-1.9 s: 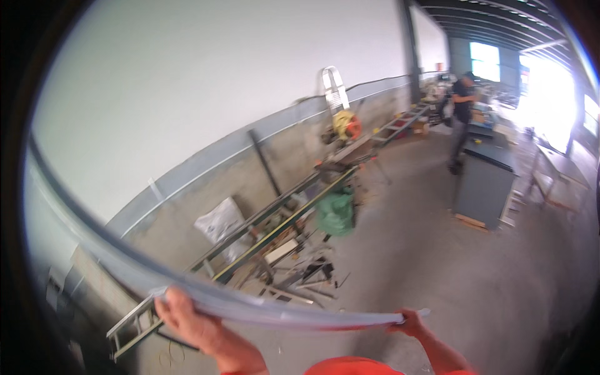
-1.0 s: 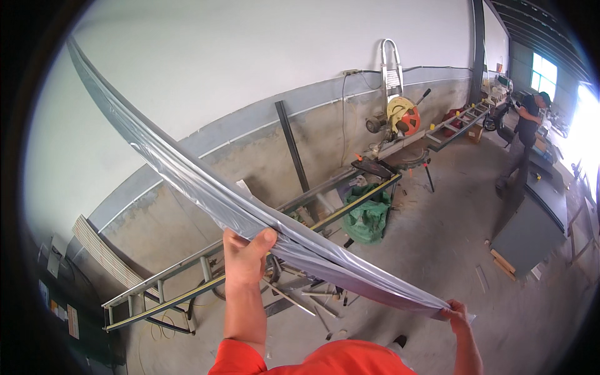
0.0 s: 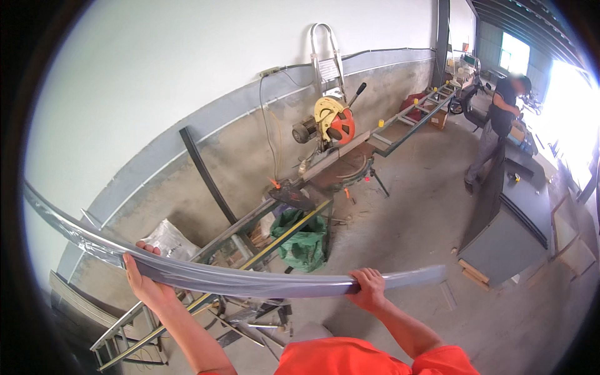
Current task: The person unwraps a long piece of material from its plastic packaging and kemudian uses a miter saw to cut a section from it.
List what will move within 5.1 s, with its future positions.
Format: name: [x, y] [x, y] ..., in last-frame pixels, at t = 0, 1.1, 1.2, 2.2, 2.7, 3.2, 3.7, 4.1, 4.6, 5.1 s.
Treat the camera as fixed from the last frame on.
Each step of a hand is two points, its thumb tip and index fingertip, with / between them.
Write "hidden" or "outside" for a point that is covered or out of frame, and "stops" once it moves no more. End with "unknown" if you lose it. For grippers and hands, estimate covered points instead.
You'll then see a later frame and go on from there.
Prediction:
long black metal profiles: [225, 281] [357, 170] [356, 171] [362, 173] [348, 195] [328, 194] [326, 193] [331, 188] [336, 184] [320, 189]
clear plastic sleeve: [225, 281] [355, 161] [355, 162] [361, 166] [334, 186] [312, 194] [308, 194] [311, 191] [311, 190] [303, 204]
left hand: [127, 258]/[133, 245] [273, 221]/[279, 219] [278, 220]/[283, 218] [298, 219]/[302, 220] [280, 236]/[283, 239] [232, 269]/[235, 271] [219, 286]/[219, 286] [235, 274]/[236, 274] [245, 250]/[242, 252] [208, 287]/[206, 290]
right hand: [344, 291]/[348, 273] [364, 165]/[367, 164] [360, 168]/[360, 169] [362, 165]/[361, 167] [342, 179]/[342, 182] [324, 200]/[325, 204] [317, 201]/[321, 204] [315, 201]/[319, 203] [314, 204]/[320, 206] [310, 213]/[316, 218]

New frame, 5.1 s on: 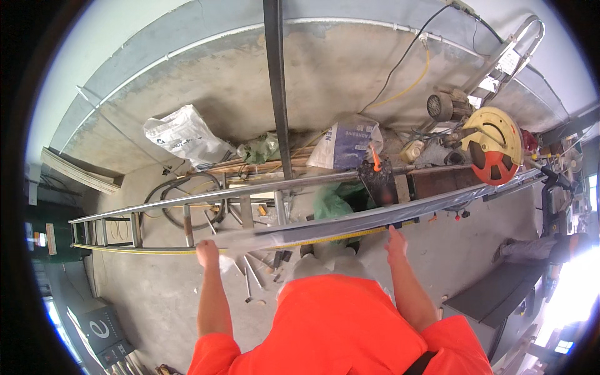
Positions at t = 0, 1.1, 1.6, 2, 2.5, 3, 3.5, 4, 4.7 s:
long black metal profiles: [422, 207] [455, 209] [451, 205] [449, 206] [454, 201] [437, 203] stops
clear plastic sleeve: [394, 215] [428, 217] [418, 212] [402, 215] [409, 210] [373, 219] [353, 222] [301, 225] [250, 232]
left hand: [217, 239]/[213, 239] [234, 240]/[232, 234] [240, 236]/[235, 225] [182, 249]/[175, 247] [265, 244]/[258, 223] [219, 248]/[214, 215] [275, 238]/[272, 227] [255, 242]/[250, 216] [197, 248]/[188, 217]
right hand: [391, 227]/[391, 229] [383, 223]/[385, 227] [373, 226]/[379, 228] [360, 229]/[361, 233] [372, 232]/[372, 235] [346, 244]/[348, 247] [369, 260]/[367, 263] [357, 249]/[357, 253] [347, 252]/[348, 254]

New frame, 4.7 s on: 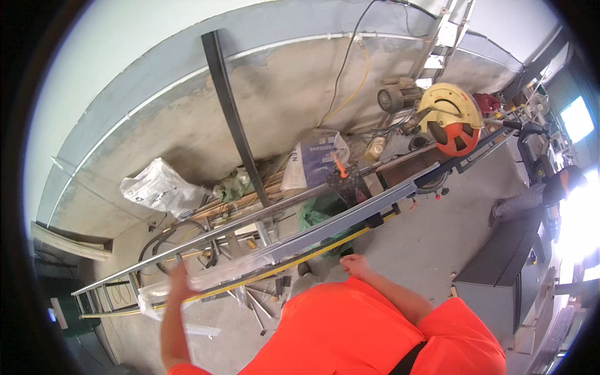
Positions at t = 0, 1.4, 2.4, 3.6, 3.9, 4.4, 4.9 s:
long black metal profiles: [408, 187] [402, 184] [431, 152] stops
clear plastic sleeve: [244, 267] [184, 293] [394, 338] [556, 320] [573, 284] [579, 286] [565, 261]
left hand: [200, 294]/[184, 267] [159, 304]/[156, 305] [375, 372]/[362, 366] unknown
right hand: [339, 260]/[341, 262] [335, 221]/[332, 228] [436, 292]/[444, 281] unknown

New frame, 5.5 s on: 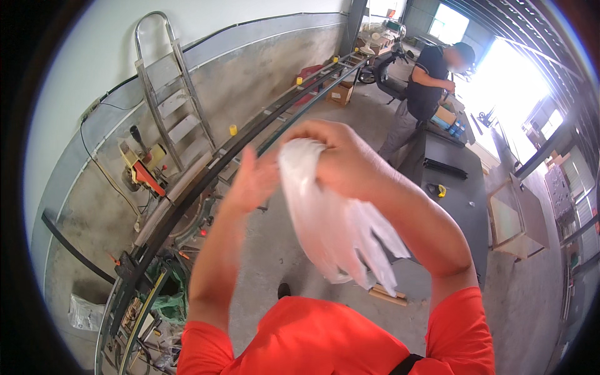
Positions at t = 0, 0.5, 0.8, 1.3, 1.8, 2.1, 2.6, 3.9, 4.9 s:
clear plastic sleeve: [323, 206] [360, 144] [322, 103] [375, 77] [366, 78] [371, 49] [330, 57] [327, 44] [335, 49]
left hand: [253, 154]/[289, 146] [291, 231]/[326, 235] [276, 101]/[274, 92] [372, 71]/[373, 61] [358, 54]/[363, 46] [330, 73]/[330, 74] [343, 74]/[339, 64] [322, 48]/[324, 50] [337, 60]/[335, 58]
right hand: [291, 158]/[285, 150] [420, 71]/[410, 65] [413, 115]/[416, 107] [386, 94]/[392, 64] [363, 80]/[363, 74] [383, 46]/[381, 45] [336, 65]/[340, 64] [374, 41]/[371, 42] [327, 38]/[329, 40]

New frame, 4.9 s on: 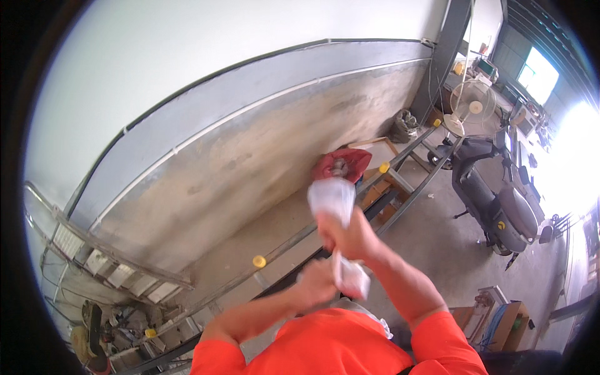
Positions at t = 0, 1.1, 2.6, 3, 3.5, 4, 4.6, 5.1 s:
clear plastic sleeve: [342, 258] [324, 234] [340, 226] [346, 215] [347, 213] [349, 211] [333, 220] [352, 171]
left hand: [340, 280]/[339, 267] [342, 206]/[348, 208] [381, 172]/[385, 180] [383, 173]/[376, 171] [373, 161]/[376, 166] [384, 166]/[379, 162] [384, 184]/[367, 169] [371, 247]/[353, 246]
right hand: [323, 217]/[326, 232] [367, 217]/[364, 211] [398, 168]/[393, 167] [379, 161]/[380, 154] [382, 156]/[378, 153] [382, 157]/[382, 156] [377, 154]/[372, 144] [366, 209]/[361, 205]

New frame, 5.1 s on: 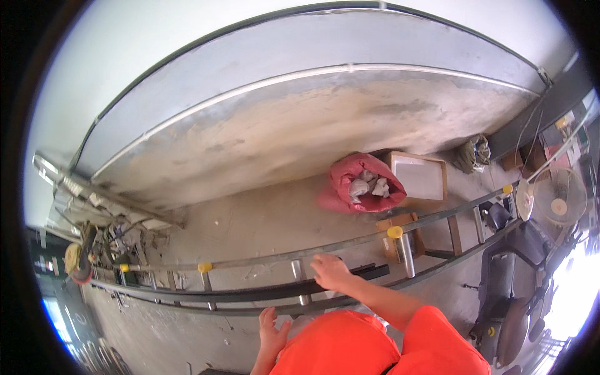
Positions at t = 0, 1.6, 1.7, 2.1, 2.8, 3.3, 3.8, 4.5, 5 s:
long black metal profiles: [192, 295] [192, 295] [192, 295] [192, 295] [143, 292] [159, 312] [170, 307] [158, 307] [151, 302]
left hand: [288, 323]/[273, 310] outside outside [118, 332]/[117, 331] [103, 288]/[101, 280] [114, 305]/[114, 300] [134, 304]/[131, 298] [132, 305]/[130, 298] [128, 297]/[126, 291]
right hand: [318, 275]/[316, 266] [139, 341]/[138, 337] [133, 335]/[133, 330] [125, 296]/[129, 299] [131, 285]/[133, 286] [165, 307]/[167, 307] [178, 303]/[180, 307] [200, 309]/[201, 310] [187, 296]/[188, 299]

